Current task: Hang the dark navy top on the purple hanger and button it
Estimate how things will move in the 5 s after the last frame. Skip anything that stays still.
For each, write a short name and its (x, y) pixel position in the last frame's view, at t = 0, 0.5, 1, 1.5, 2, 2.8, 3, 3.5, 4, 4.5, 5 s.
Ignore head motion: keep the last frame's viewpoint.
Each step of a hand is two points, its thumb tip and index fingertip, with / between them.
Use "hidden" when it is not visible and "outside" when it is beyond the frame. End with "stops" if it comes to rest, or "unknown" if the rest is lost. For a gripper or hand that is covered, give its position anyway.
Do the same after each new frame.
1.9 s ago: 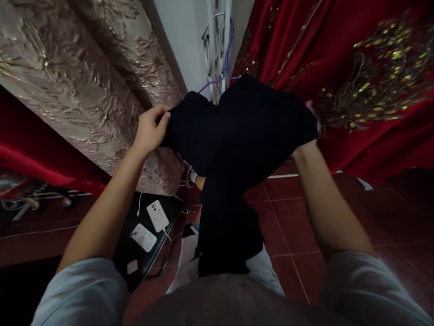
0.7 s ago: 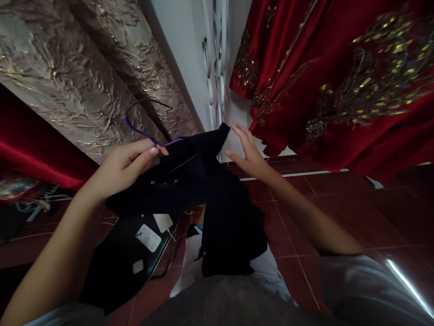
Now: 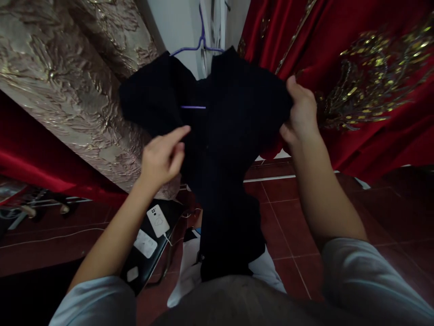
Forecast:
dark navy top: (224, 158) (223, 174) (226, 165) (224, 170) (225, 169) (233, 157) (227, 171) (240, 174) (241, 171) (235, 172) (235, 183)
purple hanger: (201, 59) (215, 88) stops
left hand: (182, 146)/(189, 129) (209, 169)/(209, 162) (221, 184)/(215, 179) (221, 189)/(219, 187) (224, 189)/(223, 190) (223, 194)/(223, 196) (226, 200)/(225, 202) (244, 209)/(245, 210) (244, 201)/(245, 202) (214, 141)/(210, 129) (168, 101)/(172, 102)
right hand: (286, 73)/(269, 97) (268, 148)/(281, 140) (230, 178)/(231, 185) (221, 185)/(222, 196) (226, 185)/(225, 195) (232, 166)/(225, 172) (223, 123)/(217, 136) (232, 120)/(227, 135) (233, 127)/(228, 138) (230, 122)/(228, 138) (216, 143)/(222, 152)

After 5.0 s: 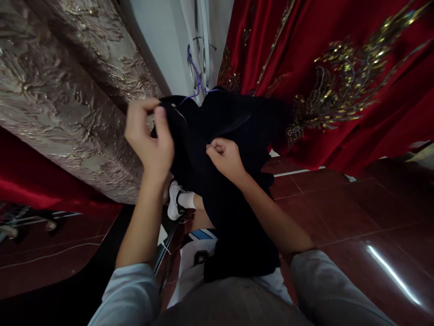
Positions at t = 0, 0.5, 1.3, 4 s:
dark navy top: (227, 186) (234, 184) (236, 198) (234, 166)
left hand: (156, 109)/(160, 109) (182, 162)/(180, 167) (208, 188)/(206, 187) (163, 121)/(164, 127)
right hand: (207, 147)/(213, 156) (208, 169)/(214, 176) unknown

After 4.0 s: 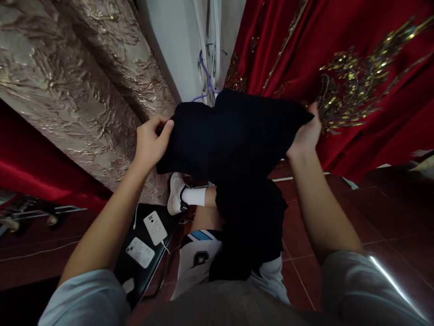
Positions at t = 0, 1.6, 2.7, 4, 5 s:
dark navy top: (237, 168) (231, 168) (228, 172) (233, 180) (228, 179)
purple hanger: (209, 92) (220, 87) (225, 98) stops
left hand: (171, 121)/(172, 127) (199, 167)/(195, 161) (234, 233)/(231, 230) (226, 187)/(223, 192) (224, 128)/(220, 127)

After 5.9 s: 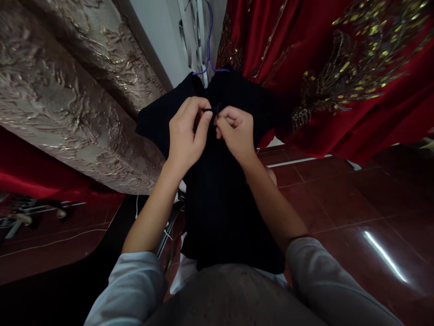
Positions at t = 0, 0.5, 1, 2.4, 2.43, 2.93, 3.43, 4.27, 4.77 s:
dark navy top: (218, 172) (219, 173) (225, 183) (221, 187) (222, 187) (227, 188) (218, 188) (227, 179) (228, 174)
purple hanger: (209, 72) (209, 72) (209, 72) (209, 72) (209, 72) (226, 86) (215, 93) (215, 85) (205, 77)
left hand: (216, 115)/(211, 116) (214, 108)/(207, 108) (176, 135)/(173, 143) (160, 149)/(161, 152) (159, 148)/(160, 150) (155, 127)/(164, 124) (137, 125)/(148, 122) (172, 93)/(176, 101) (173, 78)/(179, 77)
right hand: (215, 113)/(218, 124) (213, 120)/(218, 130) (218, 152)/(221, 158) (229, 116)/(235, 124) (231, 116)/(238, 125) (247, 116)/(258, 124) (235, 123)/(245, 132) (276, 107)/(279, 98) unknown

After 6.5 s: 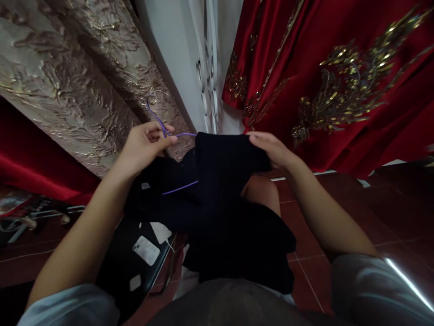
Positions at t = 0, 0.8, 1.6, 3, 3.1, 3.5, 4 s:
dark navy top: (220, 199) (226, 184) (223, 178) (228, 182) (229, 181) (226, 214) (228, 212)
purple hanger: (173, 145) (204, 113) stops
left hand: (179, 139)/(174, 131) (202, 132)/(198, 132) (219, 190)/(217, 189) unknown
right hand: (249, 132)/(244, 144) (273, 130)/(285, 117) (218, 185)/(220, 199) (202, 158)/(202, 167) (209, 162)/(207, 171) (222, 177)/(228, 163) (227, 145)/(227, 141)

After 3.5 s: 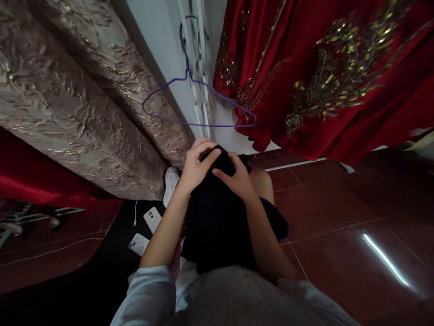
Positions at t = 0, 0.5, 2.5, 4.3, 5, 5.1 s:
dark navy top: (220, 208) (222, 205) (227, 169) (214, 169) (219, 172) (215, 172)
purple hanger: (193, 101) (193, 101) (198, 80) (230, 73) (210, 80) (210, 80)
left hand: (219, 150)/(219, 150) (192, 176)/(185, 176) (173, 98)/(165, 103) (151, 139)/(175, 144) (185, 172)/(182, 166) (187, 175)/(183, 170)
right hand: (216, 170)/(221, 156) (219, 136)/(219, 132) unknown

